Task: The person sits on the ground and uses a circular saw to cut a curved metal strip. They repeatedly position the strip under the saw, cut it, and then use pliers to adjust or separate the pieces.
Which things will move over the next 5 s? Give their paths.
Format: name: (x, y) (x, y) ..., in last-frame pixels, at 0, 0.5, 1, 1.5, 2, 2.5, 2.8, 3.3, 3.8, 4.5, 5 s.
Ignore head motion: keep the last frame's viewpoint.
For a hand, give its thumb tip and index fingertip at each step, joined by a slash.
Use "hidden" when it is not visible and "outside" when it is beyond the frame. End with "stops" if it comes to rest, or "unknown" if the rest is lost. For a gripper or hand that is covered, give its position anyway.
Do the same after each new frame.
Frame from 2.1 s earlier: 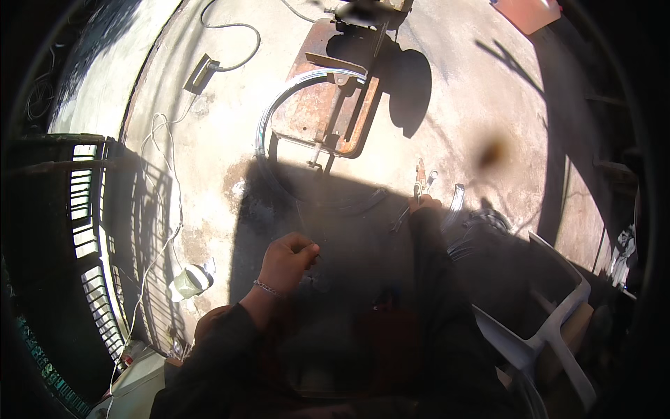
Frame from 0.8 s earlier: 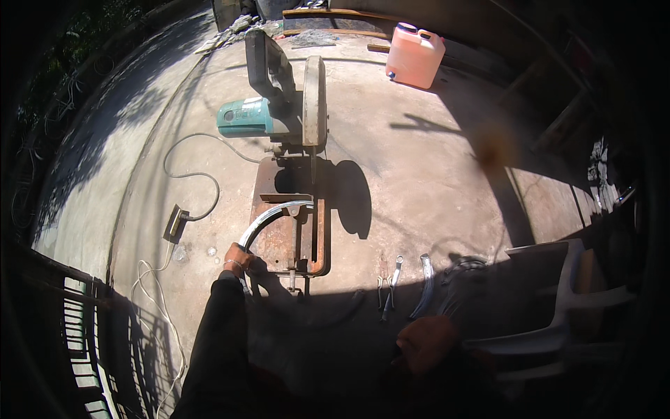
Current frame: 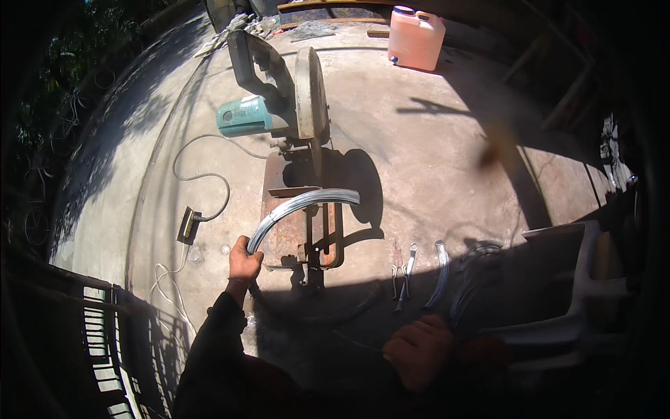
curved bundle of steel wires: (264, 226) (276, 263) (280, 272) (293, 267) (287, 265) (286, 268) (289, 266) (287, 285) (288, 299) (301, 301) (303, 296)
short thin tie wire: (358, 341) (348, 341) (339, 340) (331, 339) (327, 339) (346, 312) (358, 294) (377, 263) (354, 243) (363, 242) (362, 239)
left hand: (256, 253)/(250, 250) (277, 287)/(266, 266) (277, 276)/(274, 263) (285, 277)/(281, 257) (279, 274)/(276, 257) (285, 273)/(280, 256) (288, 273)/(283, 255) (286, 292)/(279, 272) (290, 304)/(284, 283) (303, 305)/(295, 282) (303, 299)/(294, 278)
right hand: (393, 358)/(391, 352) (360, 356)/(360, 351) (369, 347)/(365, 342) (355, 352)/(353, 346) (355, 353)/(351, 349) (351, 353)/(348, 346) (351, 354)/(347, 347) (357, 289)/(354, 283) (333, 268)/(330, 264) (345, 264)/(337, 262) (342, 260)/(337, 258)

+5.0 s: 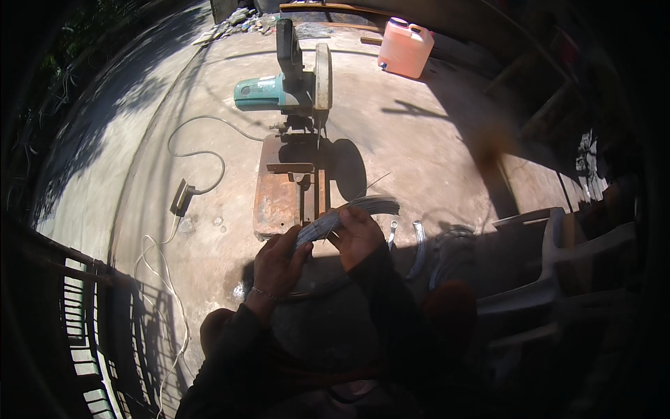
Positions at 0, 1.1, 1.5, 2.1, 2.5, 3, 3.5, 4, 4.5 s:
curved bundle of steel wires: (315, 230) (315, 231) (315, 231) (306, 240) (303, 247) (304, 246) (322, 234) (310, 228) (311, 227)
short thin tie wire: (361, 193) (356, 195) (363, 192) (365, 195) (379, 194) (384, 192) (379, 193) (348, 192) (351, 195)
left hand: (308, 245)/(299, 227) (311, 244)/(302, 227) (317, 240)/(306, 228) (273, 219)/(289, 224) (238, 204)/(254, 212) (252, 205)/(267, 215) (306, 233)/(306, 227) (301, 244)/(295, 225) (306, 240)/(300, 222)
right hand: (344, 210)/(339, 209) (339, 213)/(334, 211) (346, 210)/(340, 209) (358, 204)/(351, 204) (374, 199)/(371, 200) (377, 199)/(375, 199) (369, 203)/(365, 204) (329, 211)/(323, 212) (333, 211)/(327, 211)

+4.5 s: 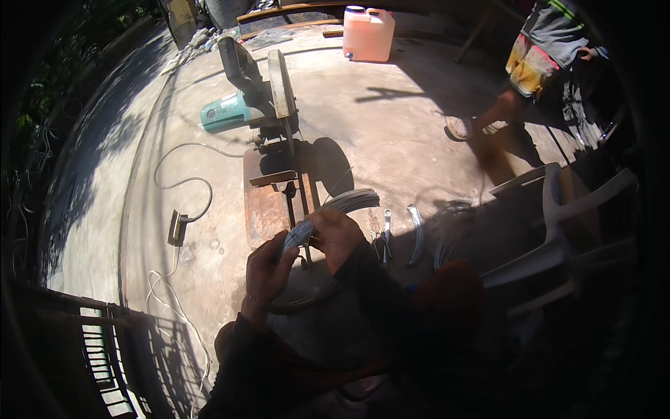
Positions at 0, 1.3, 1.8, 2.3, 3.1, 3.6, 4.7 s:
curved bundle of steel wires: (297, 236) (312, 263) (294, 261) (297, 251) (267, 276) (303, 275) (336, 254)
short thin tie wire: (330, 196) (293, 266) (300, 275) (324, 259) (306, 285) (314, 280) (341, 263)
left hand: (294, 250)/(286, 233) (289, 248)/(304, 253) (284, 245)/(297, 247) (304, 271)/(292, 238) (265, 300)/(264, 286) (304, 288)/(294, 271) (332, 272)/(322, 245)
right hand: (315, 216)/(309, 217) (287, 288)/(285, 286) (304, 284)/(298, 284) (330, 285)/(331, 285) (320, 297)/(319, 295) (321, 288)/(319, 285) (339, 268)/(337, 266)

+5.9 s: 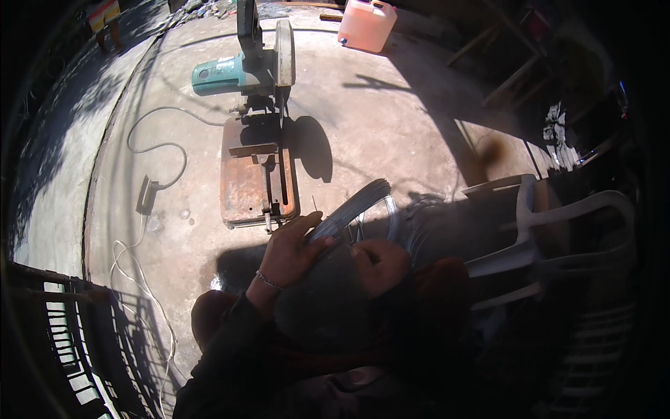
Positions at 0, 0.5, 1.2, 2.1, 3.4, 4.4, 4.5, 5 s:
curved bundle of steel wires: (328, 227) (325, 226) (340, 228) (343, 231) (361, 232) (377, 253) (377, 254) (371, 249)
short thin tie wire: (340, 230) (341, 229) (333, 224) (333, 219) (360, 230) (378, 249) (378, 248) (373, 244)
left hand: (328, 240)/(318, 219) (326, 239)/(317, 217) (340, 243)/(331, 220) (347, 242)/(336, 223) (360, 245)/(353, 230) (368, 246)/(380, 261) (369, 246)/(381, 260) (365, 238)/(377, 253)
right hand: (357, 254)/(356, 248) (359, 249)/(355, 243) (347, 239)/(344, 232) (345, 219)/(334, 210) (368, 248)/(372, 246) (380, 283)/(385, 267) (383, 284)/(385, 264) (380, 263)/(382, 256)

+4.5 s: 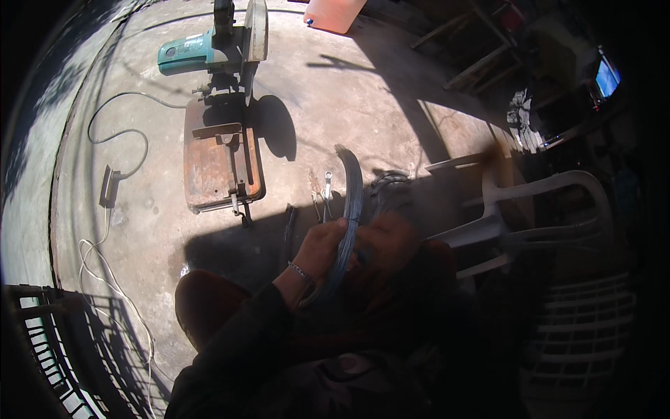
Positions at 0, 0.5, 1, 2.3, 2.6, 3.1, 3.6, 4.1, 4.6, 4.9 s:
curved bundle of steel wires: (351, 228) (346, 224) (356, 237) (295, 195) (322, 190) (323, 182) (323, 180) (324, 179) (329, 187) (332, 200)
pliers with black and grey handles: (316, 195) (316, 195) (316, 195) (334, 158) (451, 138) (392, 162) (385, 152) (383, 149) (387, 165) (388, 195)
short thin tie wire: (353, 222) (348, 219) (357, 237) (299, 189) (331, 181) (338, 155) (336, 153) (336, 152) (337, 163) (337, 180)
left hand: (343, 221)/(355, 235) (339, 213)/(351, 228) (351, 237)/(357, 243) (287, 191)/(305, 202) (313, 177)/(324, 192) (323, 148)/(332, 163) (322, 144)/(332, 159) (323, 143)/(333, 158) (328, 155)/(337, 172) (330, 173)/(339, 192)
right hand: (360, 257)/(360, 238) (355, 237)/(358, 230) (363, 242)/(364, 250) (336, 172)/(342, 182) (429, 174)/(426, 142) (434, 169)/(433, 151) (427, 150)/(418, 130) (424, 147)/(417, 126) (426, 164)/(428, 152) (434, 219)/(435, 212)

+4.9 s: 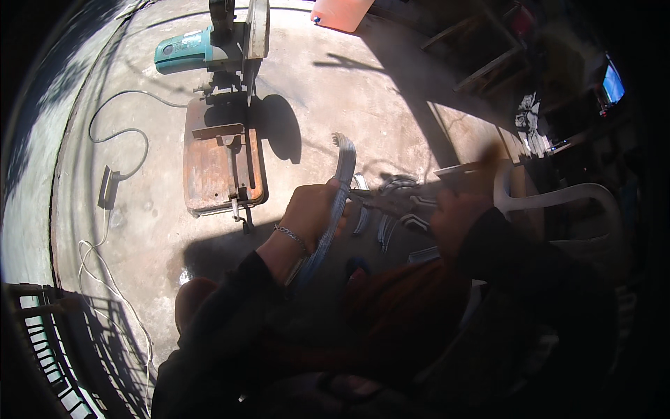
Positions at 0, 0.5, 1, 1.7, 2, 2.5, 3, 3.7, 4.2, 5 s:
curved bundle of steel wires: (337, 209) (330, 218) (338, 207) (322, 195) (324, 191) (321, 188) (323, 187) (344, 219) (334, 255) (343, 245)
pliers with black and grey handles: (398, 206) (383, 245) (382, 260) (427, 183) (402, 183) (390, 179) (384, 171) (394, 221) (373, 275) (364, 302)
short thin tie wire: (343, 189) (335, 201) (342, 190) (333, 175) (336, 169) (332, 165) (333, 164) (348, 204) (339, 249) (346, 235)
left hand: (336, 180)/(346, 201) (328, 194)/(337, 215) (331, 180)/(339, 203) (324, 163)/(330, 183) (322, 156)/(331, 175) (319, 151)/(329, 171) (322, 153)/(330, 171) (340, 197)/(346, 220) (329, 238)/(337, 263) (334, 231)/(342, 252)
right hand: (446, 233)/(448, 225) (415, 290)/(402, 284) (408, 310)/(388, 300) (424, 238)/(420, 200) (429, 202)/(423, 187) (430, 208)/(412, 172) (420, 186)/(411, 169) (435, 240)/(439, 227) (426, 309)/(429, 311) (367, 347)/(350, 328)

